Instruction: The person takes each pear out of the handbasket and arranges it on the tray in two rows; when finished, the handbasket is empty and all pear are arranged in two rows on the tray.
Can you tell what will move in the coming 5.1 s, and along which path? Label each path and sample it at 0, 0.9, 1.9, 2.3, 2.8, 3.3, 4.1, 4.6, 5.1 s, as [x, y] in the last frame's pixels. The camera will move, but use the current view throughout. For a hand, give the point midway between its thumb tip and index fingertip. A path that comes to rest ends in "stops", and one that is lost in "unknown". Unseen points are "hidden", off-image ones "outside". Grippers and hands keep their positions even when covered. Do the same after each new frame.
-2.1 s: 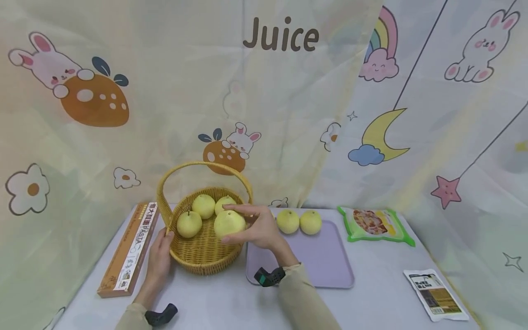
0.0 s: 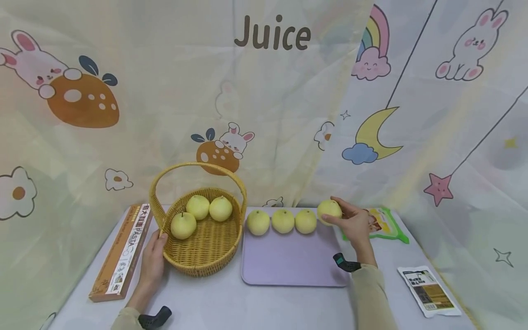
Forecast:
yellow pear: [329, 213] [327, 221] stops
right hand: [332, 206] [328, 214] [327, 218] [327, 218] [327, 212] [309, 200] [226, 229] [196, 224] [184, 223]

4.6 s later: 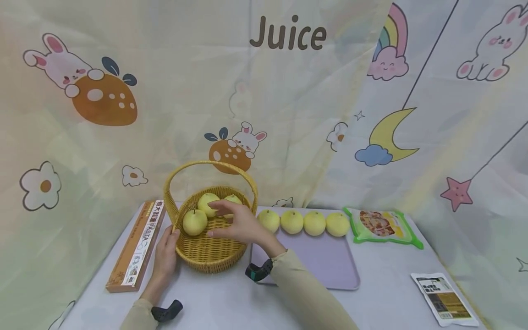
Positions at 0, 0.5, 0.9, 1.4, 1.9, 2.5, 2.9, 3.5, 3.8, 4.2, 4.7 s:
yellow pear: [195, 222] [195, 222] [195, 222] [194, 228] [194, 234] [199, 232] [207, 226] [232, 230] [246, 231] [267, 229] [273, 235]
right hand: [208, 221] [196, 220] [194, 220] [194, 227] [188, 238] [191, 235] [199, 225] [226, 230] [241, 229] [263, 228] [270, 235]

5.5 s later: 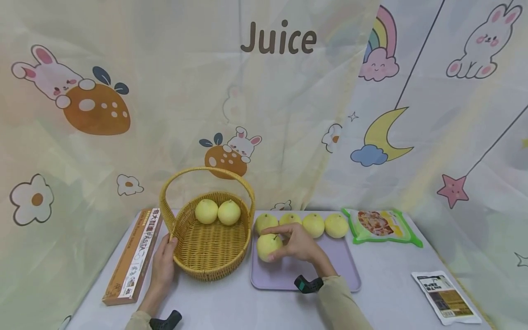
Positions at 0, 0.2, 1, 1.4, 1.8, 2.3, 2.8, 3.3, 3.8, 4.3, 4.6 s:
right hand: [267, 248] [266, 249] [265, 250] [264, 249] [263, 248] [262, 244] [249, 235] [212, 218] [202, 207] [199, 210] [198, 210]

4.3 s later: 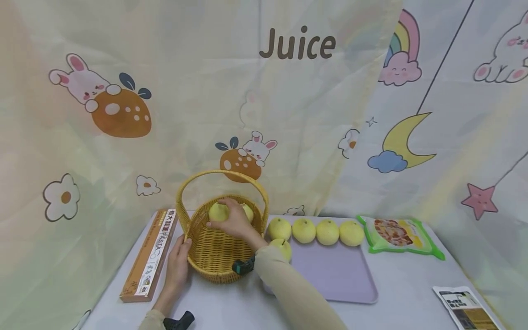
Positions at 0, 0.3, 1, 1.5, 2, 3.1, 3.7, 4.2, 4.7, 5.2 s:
yellow pear: [219, 214] [220, 214] [214, 226] [212, 237] [210, 234] [248, 242] [290, 237] [305, 241] [308, 247] [306, 252]
right hand: [213, 212] [212, 212] [209, 226] [204, 237] [202, 235] [240, 242] [285, 236] [301, 239] [302, 247] [301, 253]

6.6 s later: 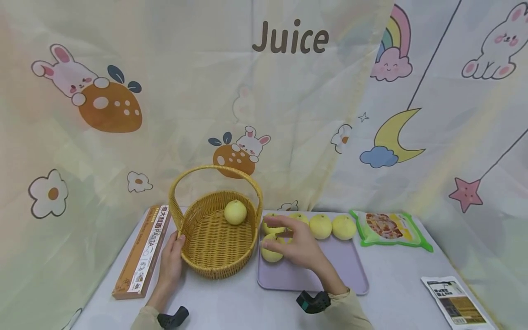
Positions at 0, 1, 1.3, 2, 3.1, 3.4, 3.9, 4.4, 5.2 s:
yellow pear: [235, 212] [233, 210] [233, 211] [227, 214] [217, 220] [220, 223] [232, 230] [256, 234] [313, 229]
right hand: [264, 232] [230, 207] [229, 209] [225, 214] [212, 219] [213, 221] [227, 229] [252, 233] [312, 226]

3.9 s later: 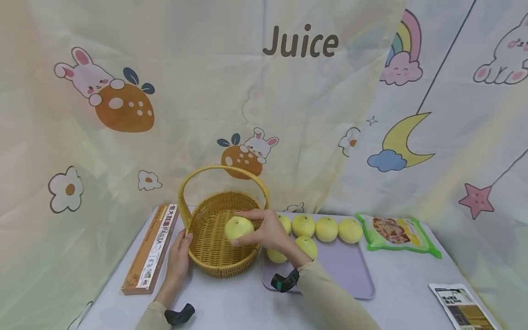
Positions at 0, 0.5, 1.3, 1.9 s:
yellow pear: [239, 230] [262, 235] [320, 231] [334, 238]
right hand: [234, 228] [259, 233] [319, 228] [333, 234]

